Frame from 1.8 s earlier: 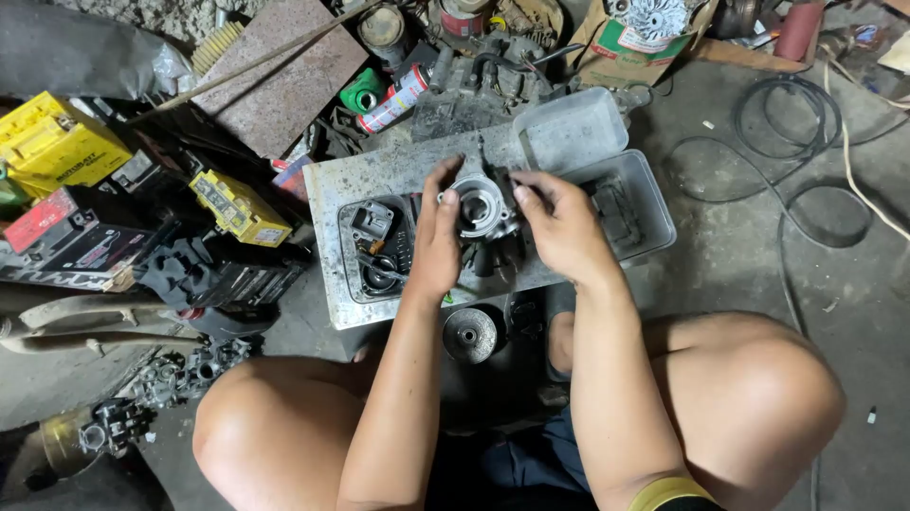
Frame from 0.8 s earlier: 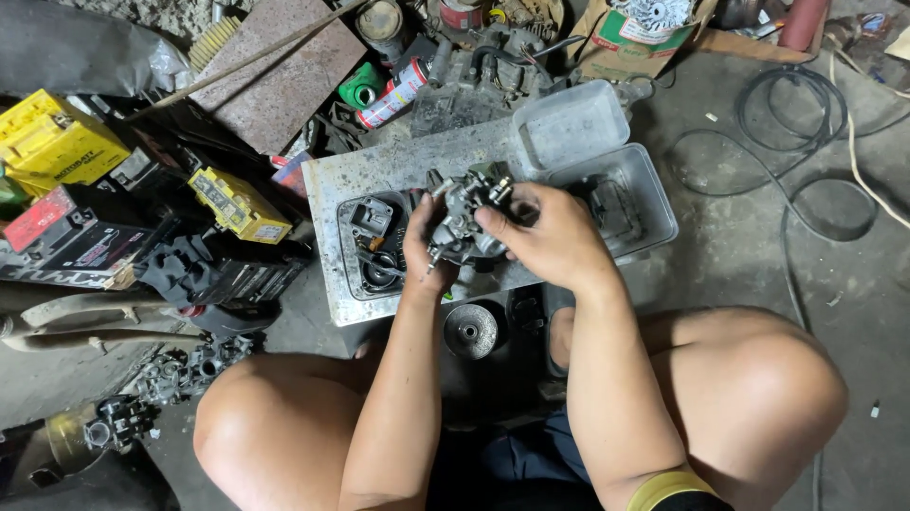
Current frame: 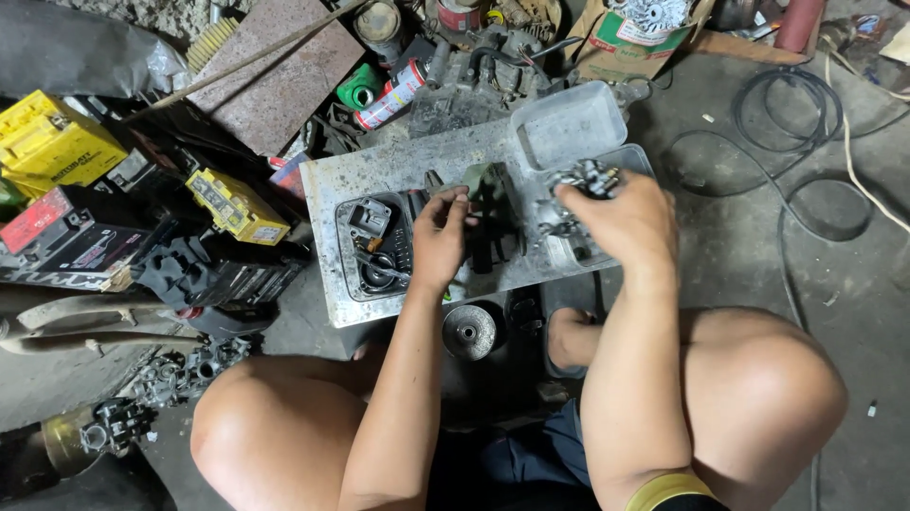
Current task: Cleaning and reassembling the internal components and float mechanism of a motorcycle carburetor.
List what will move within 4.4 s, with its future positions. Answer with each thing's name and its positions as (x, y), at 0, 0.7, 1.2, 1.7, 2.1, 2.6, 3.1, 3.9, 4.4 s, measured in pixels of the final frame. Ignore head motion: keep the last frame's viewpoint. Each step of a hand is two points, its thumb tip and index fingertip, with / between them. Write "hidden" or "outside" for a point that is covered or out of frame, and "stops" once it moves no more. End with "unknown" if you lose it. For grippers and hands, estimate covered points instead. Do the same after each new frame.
metal carburetor body: (576, 202) (596, 203) (597, 186) (611, 188) (602, 200) (592, 204) (586, 205) (537, 231) (537, 231)
metal carburetor float bowl: (370, 217) (370, 217) (370, 217) (370, 217) (370, 217) (370, 217) (370, 217) (352, 213) (334, 215)
cleaning toothbrush: (390, 271) (390, 271) (390, 271) (390, 271) (390, 271) (390, 271) (390, 271) (359, 298) (309, 281)
left hand: (461, 198)/(467, 193) (469, 203)/(478, 205) (555, 245)/(556, 242) (550, 233)/(557, 231) (554, 252)/(561, 238) (578, 282)/(581, 262) (502, 230)/(510, 227) (374, 235)/(330, 210) (356, 224)/(317, 207)
right hand: (555, 198)/(597, 199) (580, 211)/(630, 188) (570, 202)/(625, 176) (580, 200)/(640, 175) (584, 212)/(627, 196) (568, 225)/(619, 191) (574, 208)/(638, 166) (406, 289)/(419, 269) (421, 245)/(422, 235)

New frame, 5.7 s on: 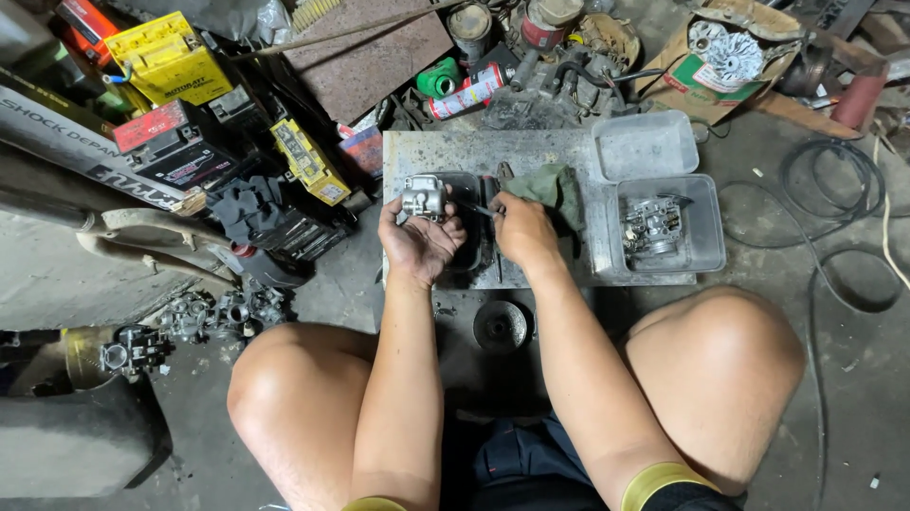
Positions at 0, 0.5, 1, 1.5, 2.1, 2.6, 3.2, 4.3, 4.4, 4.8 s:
metal carburetor float bowl: (422, 197) (409, 200) (423, 202) (432, 198) (432, 198) (453, 207) (457, 212) stops
cleaning toothbrush: (482, 210) (495, 208) (483, 201) (485, 209) (493, 212) (487, 205) (490, 211) (500, 202) (497, 205) (492, 209)
left hand: (395, 194)/(449, 185) (369, 195)/(422, 190) (395, 191)/(431, 189) (404, 188)/(436, 185) (402, 188)/(437, 183) (416, 181)/(459, 185) (410, 185)/(460, 188) (423, 183)/(464, 192) (427, 174)/(453, 188) (416, 189)/(468, 187)
right hand: (499, 215)/(493, 208) (528, 213)/(526, 212) (510, 213)/(498, 207) (511, 218)/(505, 216) (525, 221)/(518, 219) (515, 212)/(503, 213) (509, 219)/(498, 217) (527, 210)/(519, 209) (518, 214)/(510, 211) (518, 217)/(511, 215)

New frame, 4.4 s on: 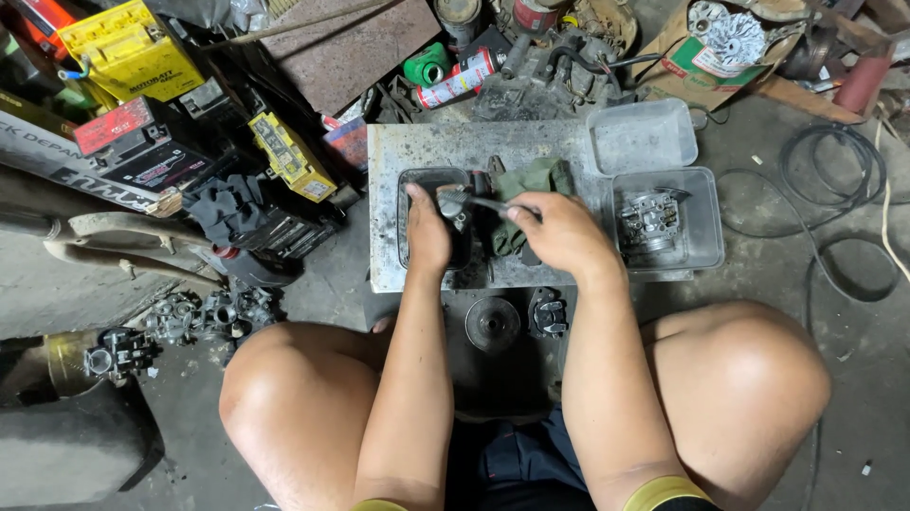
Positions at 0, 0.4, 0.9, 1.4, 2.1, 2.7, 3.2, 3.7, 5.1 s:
metal carburetor float bowl: (452, 207) (449, 210) (450, 207) (443, 205) (431, 203) (420, 198) (428, 198) (418, 200) (422, 210)
cleaning toothbrush: (488, 203) (482, 207) (491, 193) (488, 198) (481, 206) (479, 211) (476, 210) (466, 219) (479, 217)
left hand: (412, 172)/(441, 184) (401, 188)/(456, 183) (398, 188)/(454, 185) (388, 182)/(447, 181) (403, 172)/(436, 175) (377, 171)/(406, 174) (389, 169)/(411, 175) (391, 177)/(426, 184) (387, 187)/(423, 186)

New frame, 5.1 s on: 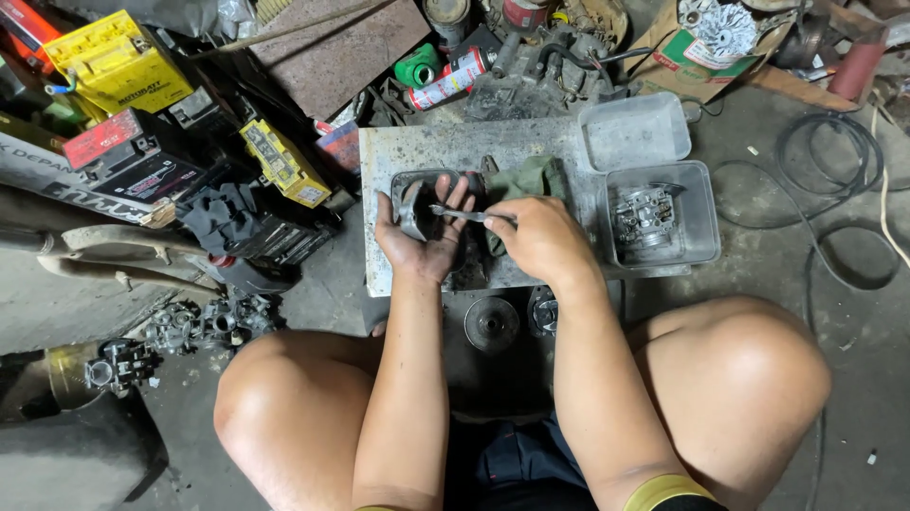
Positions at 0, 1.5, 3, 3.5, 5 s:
metal carburetor float bowl: (414, 210) (375, 196) (415, 201) (413, 201) (428, 202)
left hand: (378, 188)/(414, 186) (331, 188)/(363, 180) (370, 179)/(398, 173) (383, 185)/(395, 173) (395, 190)/(415, 172)

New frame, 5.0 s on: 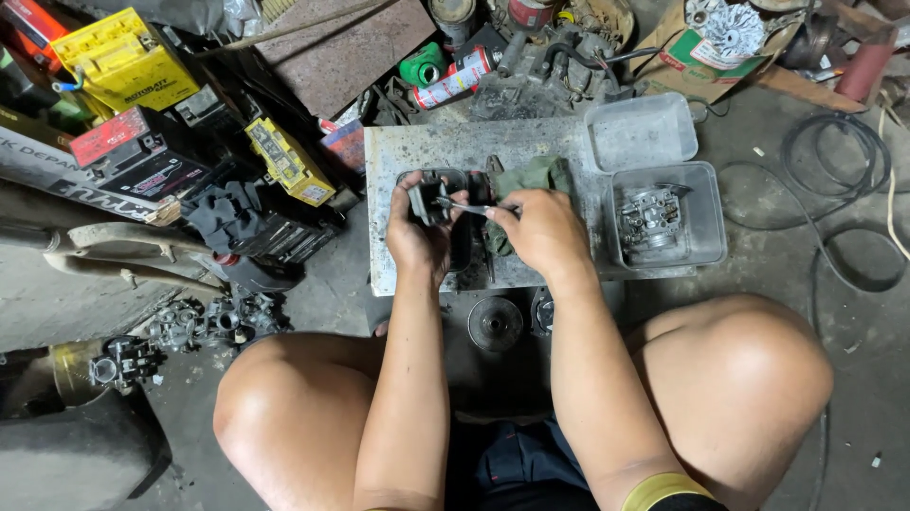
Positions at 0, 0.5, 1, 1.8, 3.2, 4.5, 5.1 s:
cleaning toothbrush: (473, 209) (474, 209) (474, 207) (462, 222) stops
left hand: (397, 190)/(417, 172) (394, 180)/(425, 179) (390, 187)/(416, 182) (374, 177)/(407, 184) (406, 177)/(411, 188) stops
right hand: (499, 213)/(500, 213) (494, 216)/(501, 216) (495, 214)/(502, 213) (491, 224)/(495, 225) (484, 232)/(488, 235) stops

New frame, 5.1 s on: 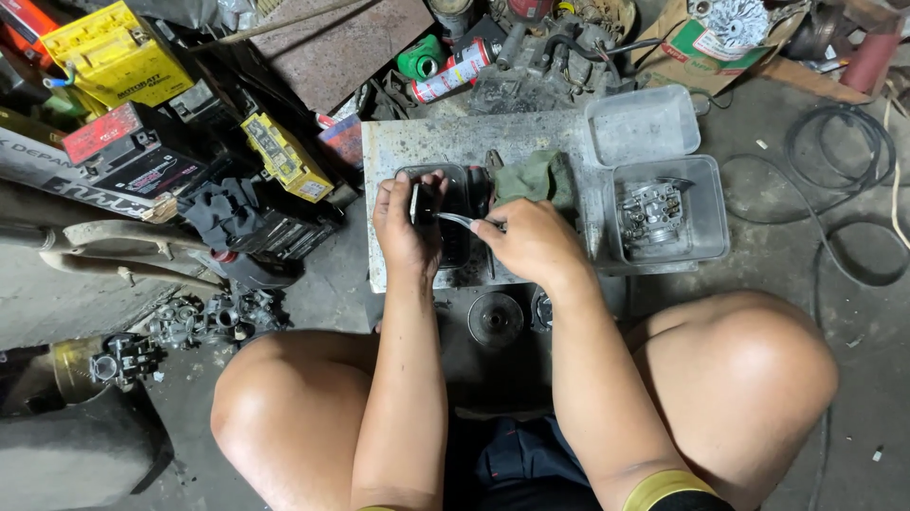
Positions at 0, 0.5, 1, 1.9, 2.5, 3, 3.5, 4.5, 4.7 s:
cleaning toothbrush: (464, 220) (464, 221) (464, 219) (475, 199) (470, 229) (467, 209) stops
left hand: (399, 171)/(405, 187) (401, 169)/(407, 185) (394, 168)/(404, 181) (403, 166)/(431, 171) (405, 175)/(419, 181) (384, 174)/(423, 164) (379, 172)/(404, 169) (367, 177)/(390, 174) (370, 178)/(393, 174)
right hand: (480, 225)/(486, 229) (483, 225)/(489, 227) (485, 225)/(487, 227) (499, 207)/(499, 207) (490, 234)/(493, 249) (483, 217)/(486, 227) (485, 218)/(484, 218) (494, 223)/(497, 225) (492, 221)/(495, 222)

